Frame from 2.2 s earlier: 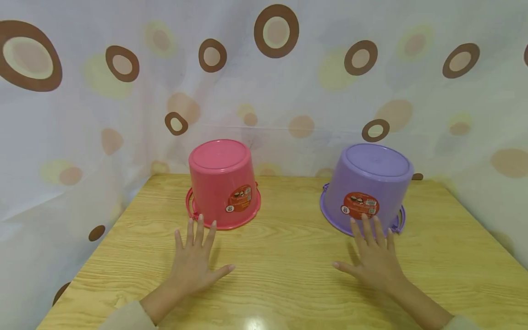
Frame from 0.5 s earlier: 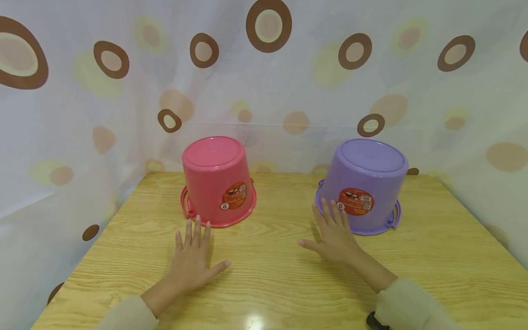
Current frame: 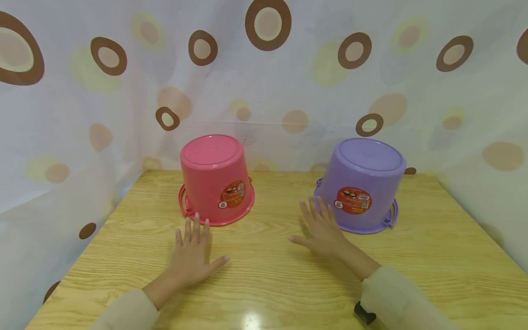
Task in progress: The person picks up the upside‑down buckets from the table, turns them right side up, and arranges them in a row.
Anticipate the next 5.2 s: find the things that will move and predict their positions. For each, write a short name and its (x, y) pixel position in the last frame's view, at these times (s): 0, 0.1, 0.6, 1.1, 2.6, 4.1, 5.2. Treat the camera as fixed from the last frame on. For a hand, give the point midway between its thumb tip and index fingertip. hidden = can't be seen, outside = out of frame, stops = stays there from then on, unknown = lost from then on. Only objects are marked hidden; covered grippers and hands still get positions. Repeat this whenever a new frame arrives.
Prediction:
right hand: (300, 216) (297, 215) (285, 214) (274, 216) unknown

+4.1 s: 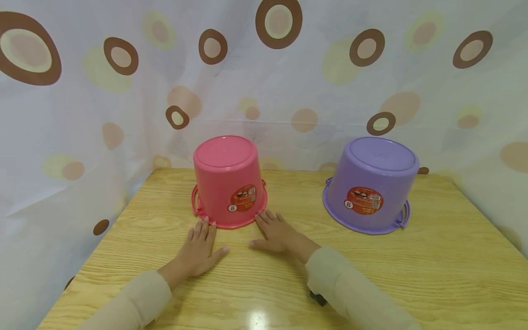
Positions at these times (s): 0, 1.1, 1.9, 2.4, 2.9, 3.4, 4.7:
pink plastic bucket: (229, 182) (231, 186) (231, 187) (231, 187) (231, 188) (233, 189) (238, 194)
right hand: (258, 225) (258, 235) (272, 219) unknown

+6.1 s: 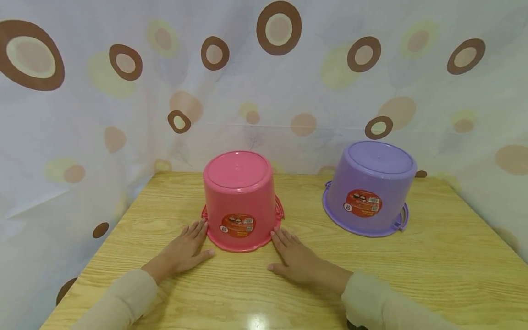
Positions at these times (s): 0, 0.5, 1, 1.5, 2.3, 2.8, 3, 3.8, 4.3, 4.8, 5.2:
left hand: (218, 234) (218, 225) (221, 222) (221, 222) (225, 223) (223, 222) (223, 221) (223, 216) stops
right hand: (276, 245) (285, 222) (279, 219) unknown

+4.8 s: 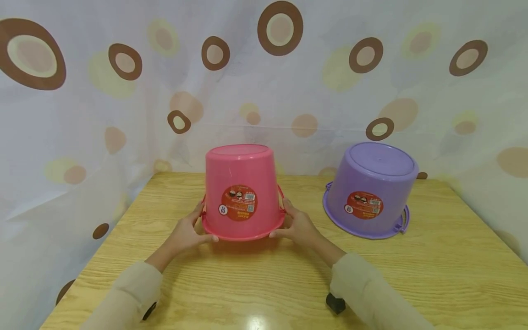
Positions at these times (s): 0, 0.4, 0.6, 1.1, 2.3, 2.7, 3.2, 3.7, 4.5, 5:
pink plastic bucket: (242, 192) (242, 194) (241, 193) (241, 189) (244, 180) (244, 173) (245, 170) (245, 172) (246, 184) (248, 193)
left hand: (220, 214) (221, 216) (221, 218) (222, 215) (219, 206) (214, 200) (214, 195) (209, 192) (209, 181) (210, 178)
right hand: (282, 213) (280, 215) (280, 214) (282, 209) (288, 204) (288, 200) (292, 193) (293, 188) (296, 184) (297, 181)

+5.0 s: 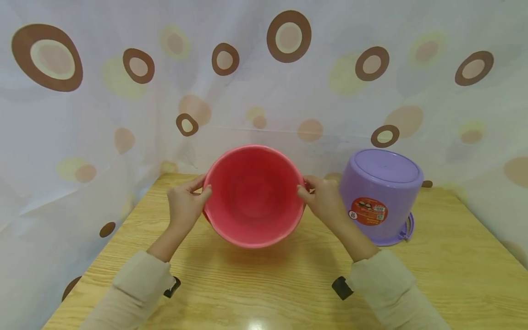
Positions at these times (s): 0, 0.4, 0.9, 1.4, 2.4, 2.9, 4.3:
left hand: (217, 180) (216, 174) (218, 173) (221, 167) (222, 166) (224, 162) (216, 161)
right hand: (302, 184) (304, 182) (304, 175) (301, 171) (297, 170) (297, 165) (311, 171)

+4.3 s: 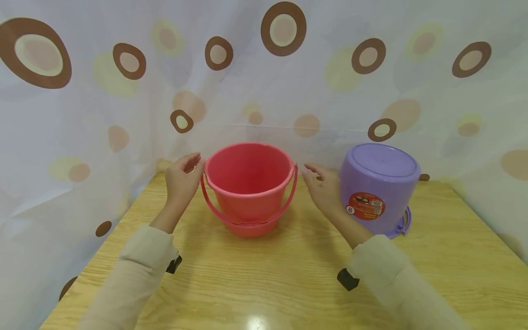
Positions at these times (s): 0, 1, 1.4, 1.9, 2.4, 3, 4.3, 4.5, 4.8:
left hand: (211, 158) (223, 175) (231, 179) (252, 191) (274, 202) (299, 224) (316, 214) (319, 214) (322, 212)
right hand: (308, 167) (337, 194) (347, 202) (364, 213) (379, 218) (387, 219) stops

